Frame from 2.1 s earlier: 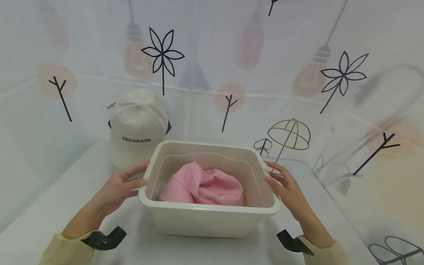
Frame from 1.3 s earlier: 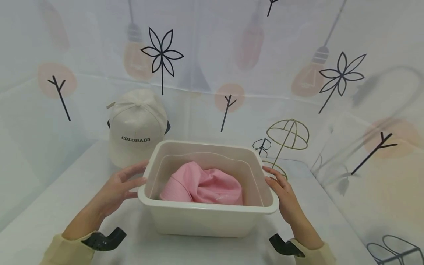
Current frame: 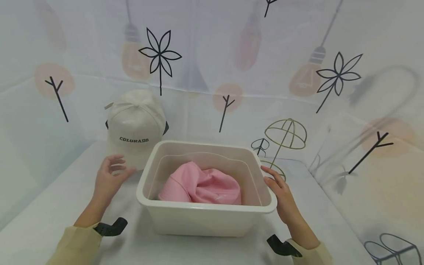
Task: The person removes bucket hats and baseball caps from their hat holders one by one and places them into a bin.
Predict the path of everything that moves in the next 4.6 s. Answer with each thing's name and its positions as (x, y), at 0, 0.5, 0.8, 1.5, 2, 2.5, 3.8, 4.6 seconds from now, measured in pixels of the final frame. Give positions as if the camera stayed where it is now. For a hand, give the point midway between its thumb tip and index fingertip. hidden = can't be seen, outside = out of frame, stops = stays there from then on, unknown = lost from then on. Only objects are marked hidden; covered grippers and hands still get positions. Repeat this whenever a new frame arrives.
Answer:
white COLORADO baseball cap: (135, 127) (135, 127) (135, 127) (135, 127) (135, 127) (135, 127) (137, 124) (134, 112)
left hand: (133, 161) (130, 155) (129, 149) (126, 133) (124, 122) (125, 118) (118, 116) (111, 101)

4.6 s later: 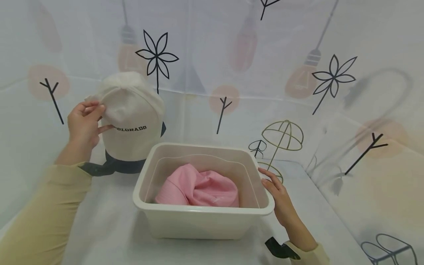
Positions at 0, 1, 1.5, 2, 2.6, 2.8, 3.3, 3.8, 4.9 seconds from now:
white COLORADO baseball cap: (131, 113) (130, 98) (140, 98) (160, 104) (177, 113) (182, 119) (195, 138) (201, 148) (209, 173)
left hand: (108, 103) (101, 87) (111, 88) (129, 91) (148, 98) (154, 102) (171, 117) (181, 126) (206, 144)

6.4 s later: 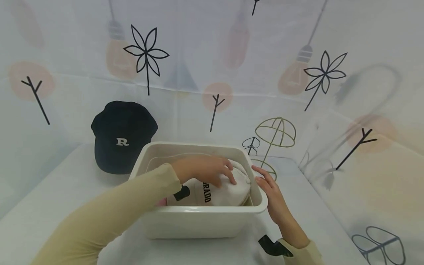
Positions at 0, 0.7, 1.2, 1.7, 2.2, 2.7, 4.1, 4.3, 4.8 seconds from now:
white COLORADO baseball cap: (222, 191) (220, 198) (215, 193) (205, 189) stops
left hand: (233, 187) (232, 194) (224, 185) (216, 170) (200, 158) (183, 154) (127, 146) (121, 144) (110, 139)

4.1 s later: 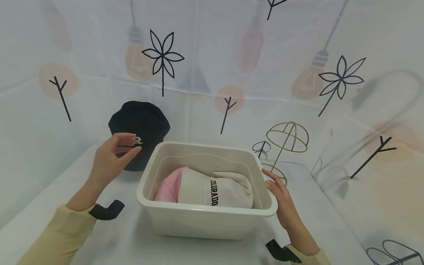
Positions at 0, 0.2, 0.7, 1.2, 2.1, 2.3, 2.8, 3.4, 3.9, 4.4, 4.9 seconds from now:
left hand: (142, 144) (137, 142) (126, 137) (125, 132) (128, 122) (127, 121) (128, 120) (124, 122) (122, 120) (120, 113) (122, 103)

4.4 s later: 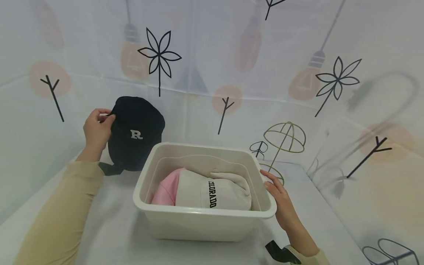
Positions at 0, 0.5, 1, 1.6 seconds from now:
black baseball cap with white R: (135, 132) (136, 125) (135, 114) (136, 106)
left hand: (116, 113) (117, 104) (112, 92) (108, 81)

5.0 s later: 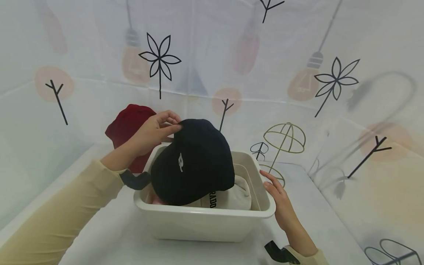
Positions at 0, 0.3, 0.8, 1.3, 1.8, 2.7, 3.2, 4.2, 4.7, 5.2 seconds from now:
black baseball cap with white R: (194, 162) (196, 169) (200, 175) (200, 175) (204, 177) (210, 187) (207, 192) (202, 183) stops
left hand: (187, 126) (191, 135) (198, 144) (200, 142) (210, 161) (220, 181) (215, 190) (206, 171) (195, 164) (179, 159)

